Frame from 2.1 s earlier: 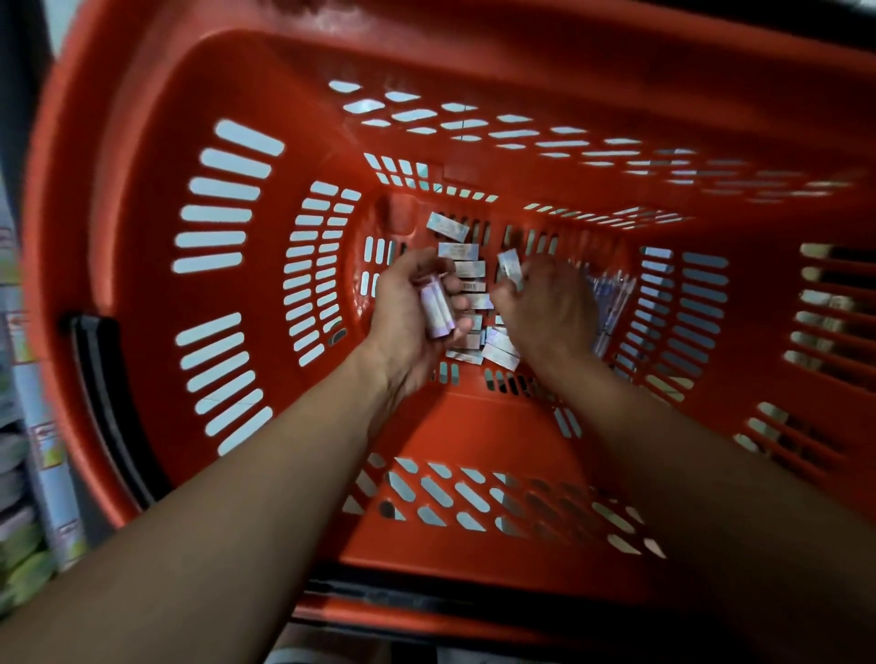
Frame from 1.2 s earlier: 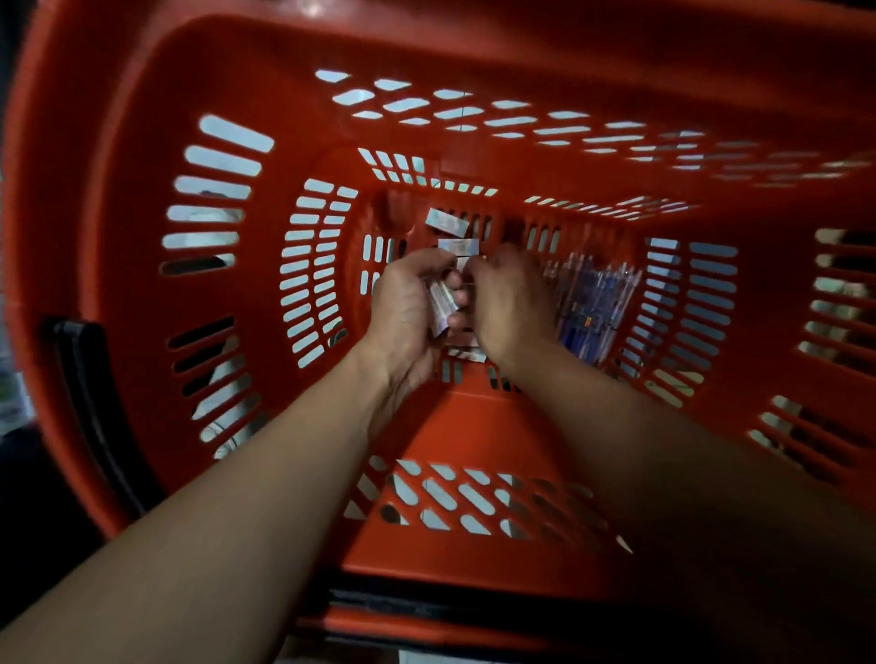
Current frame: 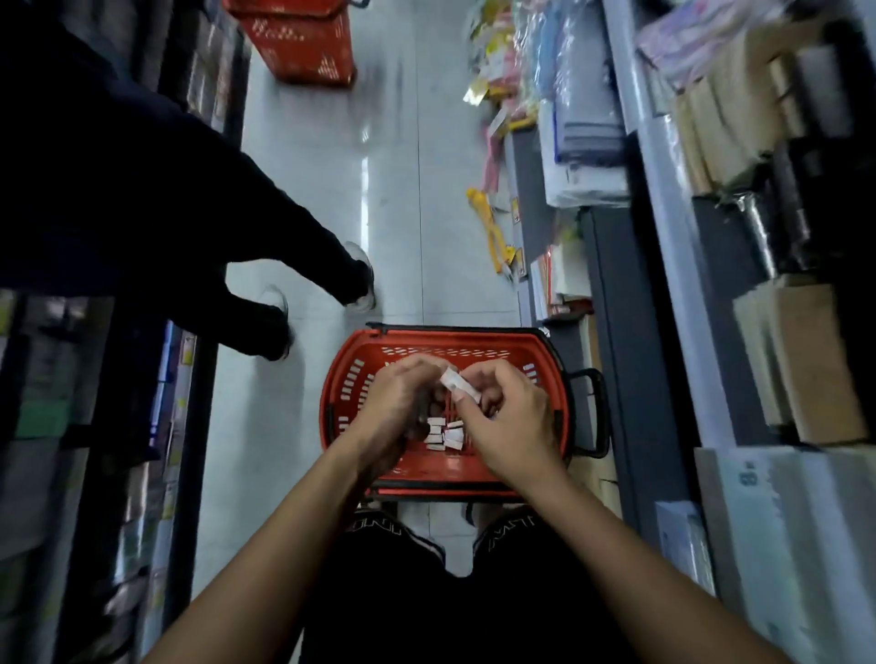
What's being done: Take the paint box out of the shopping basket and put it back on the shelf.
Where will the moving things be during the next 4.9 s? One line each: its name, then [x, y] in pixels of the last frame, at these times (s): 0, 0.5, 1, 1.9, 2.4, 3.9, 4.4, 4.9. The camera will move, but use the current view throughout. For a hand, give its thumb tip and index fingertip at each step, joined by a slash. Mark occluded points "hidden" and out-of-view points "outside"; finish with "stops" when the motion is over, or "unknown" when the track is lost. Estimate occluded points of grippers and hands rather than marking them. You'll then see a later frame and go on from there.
small white eraser box: [460, 385] [488, 545] outside hidden hidden hidden hidden hidden
left hand: [444, 373]/[454, 376] [453, 470]/[454, 493] outside unknown
right hand: [458, 393]/[465, 384] [478, 548]/[492, 533] outside unknown

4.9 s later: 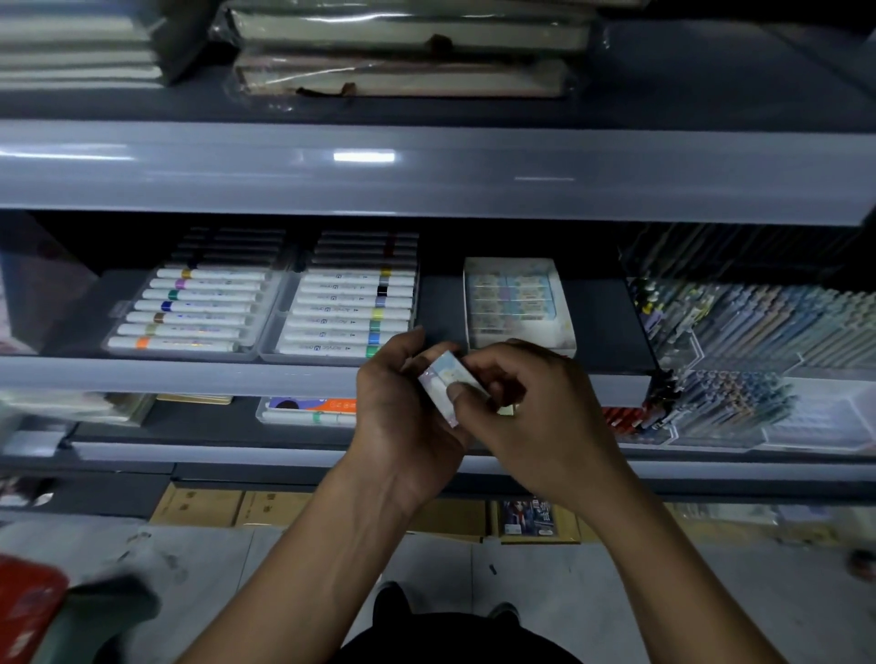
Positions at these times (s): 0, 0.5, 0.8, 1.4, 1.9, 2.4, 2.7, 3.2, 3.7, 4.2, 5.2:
small blue-white eraser box: [450, 385] [523, 328] [554, 313] [542, 317] hidden hidden hidden hidden hidden hidden hidden
small purple-white eraser box: [444, 389] [454, 400] [446, 347] hidden hidden [448, 378] [442, 363] [495, 315] [511, 327] [485, 337] hidden
small purple-white eraser box: hidden hidden hidden hidden hidden hidden hidden [452, 387] [435, 361] [434, 359] [441, 355]
left hand: [430, 331]/[474, 353] [472, 350]/[478, 361] [477, 338]/[485, 340] [476, 354]/[483, 351] [474, 356]/[483, 352] [441, 302]/[450, 347] [425, 309]/[447, 340] [464, 326]/[473, 346] [454, 353]/[474, 336] [453, 349]/[474, 332] [406, 303]/[451, 321]
right hand: [454, 388]/[452, 372] [526, 333]/[505, 329] [535, 315]/[543, 297] [547, 329]/[533, 304] [530, 326]/[537, 331] [493, 329]/[490, 338] [431, 390]/[455, 361] [499, 321]/[494, 314] [501, 336]/[506, 321] [491, 342]/[501, 341] [440, 382]/[463, 366]

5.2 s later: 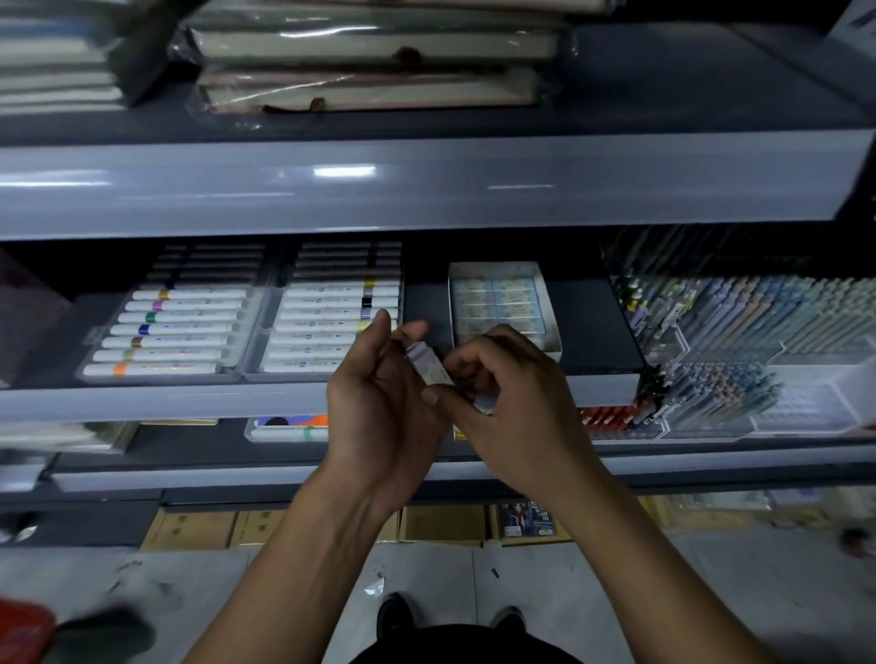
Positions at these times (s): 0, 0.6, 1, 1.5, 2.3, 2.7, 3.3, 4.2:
small purple-white eraser box: [428, 366] [494, 316] [523, 332] [519, 342] hidden hidden hidden hidden
small pastel eraser box: hidden [416, 361] [429, 368] [431, 365] [463, 356] [497, 321] [504, 334] hidden
left hand: [390, 315]/[436, 331] [442, 355]/[453, 355] [453, 358]/[472, 355] [450, 360]/[465, 354] [427, 307]/[466, 324] [435, 289]/[440, 314] [462, 292]/[433, 316] [457, 289]/[436, 318]
right hand: [429, 394]/[452, 376] [504, 330]/[507, 319] [523, 333]/[523, 317] [512, 340]/[527, 343] [466, 370]/[471, 354] [507, 339]/[505, 326] [518, 339]/[512, 317] [494, 373]/[476, 369]

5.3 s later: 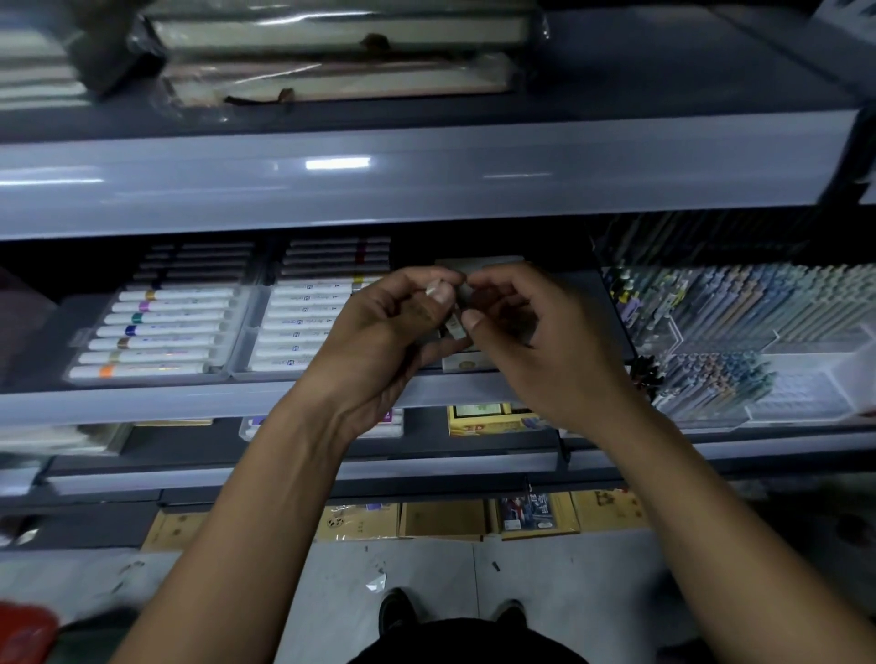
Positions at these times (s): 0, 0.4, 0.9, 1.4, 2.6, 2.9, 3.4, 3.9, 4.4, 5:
small pastel eraser box: [453, 315] [462, 307] [491, 297] [508, 308] hidden hidden hidden hidden hidden hidden
left hand: [445, 294]/[457, 284] [465, 305]/[470, 290] [466, 303]/[454, 278] [441, 319]/[425, 345] [440, 310]/[429, 341] [440, 311]/[430, 340] [441, 311]/[431, 341] [435, 315]/[424, 346] [326, 452]/[316, 477] outside
right hand: [472, 311]/[469, 286] [472, 319]/[479, 284] [492, 309]/[493, 260] [511, 316]/[506, 282] [521, 361]/[513, 348] [525, 366]/[499, 343] [520, 361]/[516, 359] [517, 366]/[506, 337] [409, 455]/[407, 432] outside

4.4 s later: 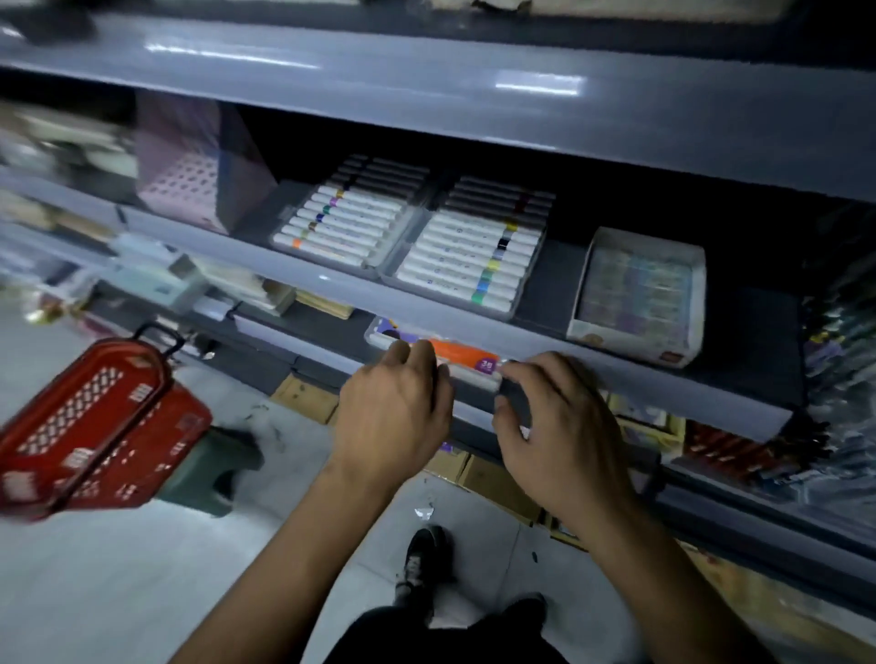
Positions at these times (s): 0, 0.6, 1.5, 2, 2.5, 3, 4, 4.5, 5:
bunch of small white eraser boxes: hidden hidden hidden [146, 445] [146, 445] [146, 445] [127, 451] [125, 462] [118, 458]
left hand: [435, 366]/[420, 384] [168, 513]/[159, 504] outside outside outside [24, 423]/[22, 430] [121, 451]/[131, 445] [121, 461]/[128, 456] [120, 459]/[117, 451]
right hand: [504, 399]/[510, 380] [246, 495]/[253, 473] outside outside outside [72, 394]/[78, 395] [131, 452]/[127, 451] [166, 444]/[167, 442] [165, 443]/[162, 443]

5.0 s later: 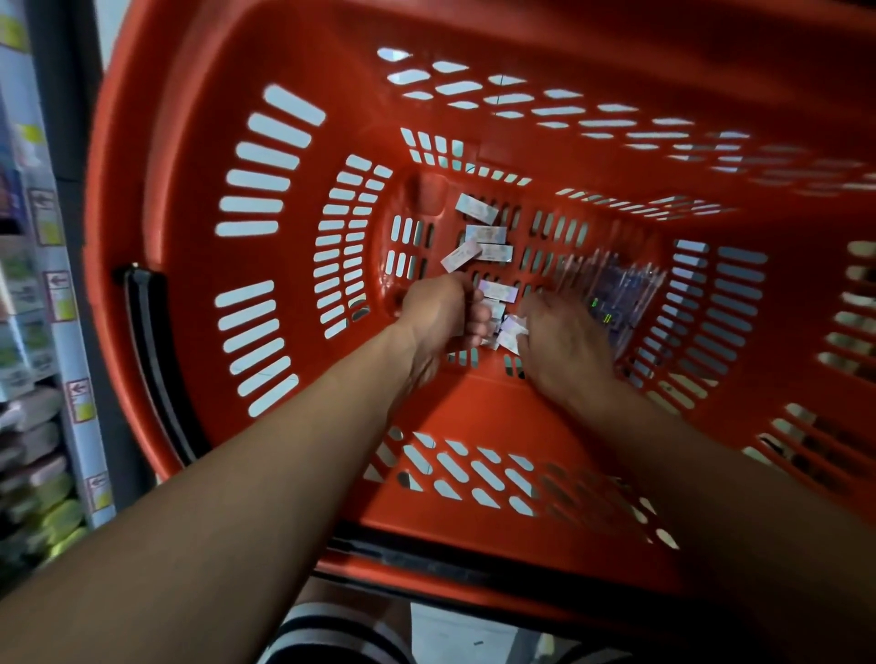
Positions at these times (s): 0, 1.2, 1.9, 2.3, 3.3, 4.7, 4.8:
bunch of small white eraser boxes: [467, 312] [459, 317] [459, 305] [460, 298] [462, 288] hidden hidden
left hand: [466, 295]/[483, 298] [467, 282]/[481, 298] [463, 279]/[478, 291] [471, 243]/[479, 271] [467, 226]/[482, 254] unknown
right hand: [528, 329]/[526, 308] [505, 329]/[523, 326] [531, 331]/[533, 304] [525, 312]/[534, 306] [520, 349]/[516, 333] unknown

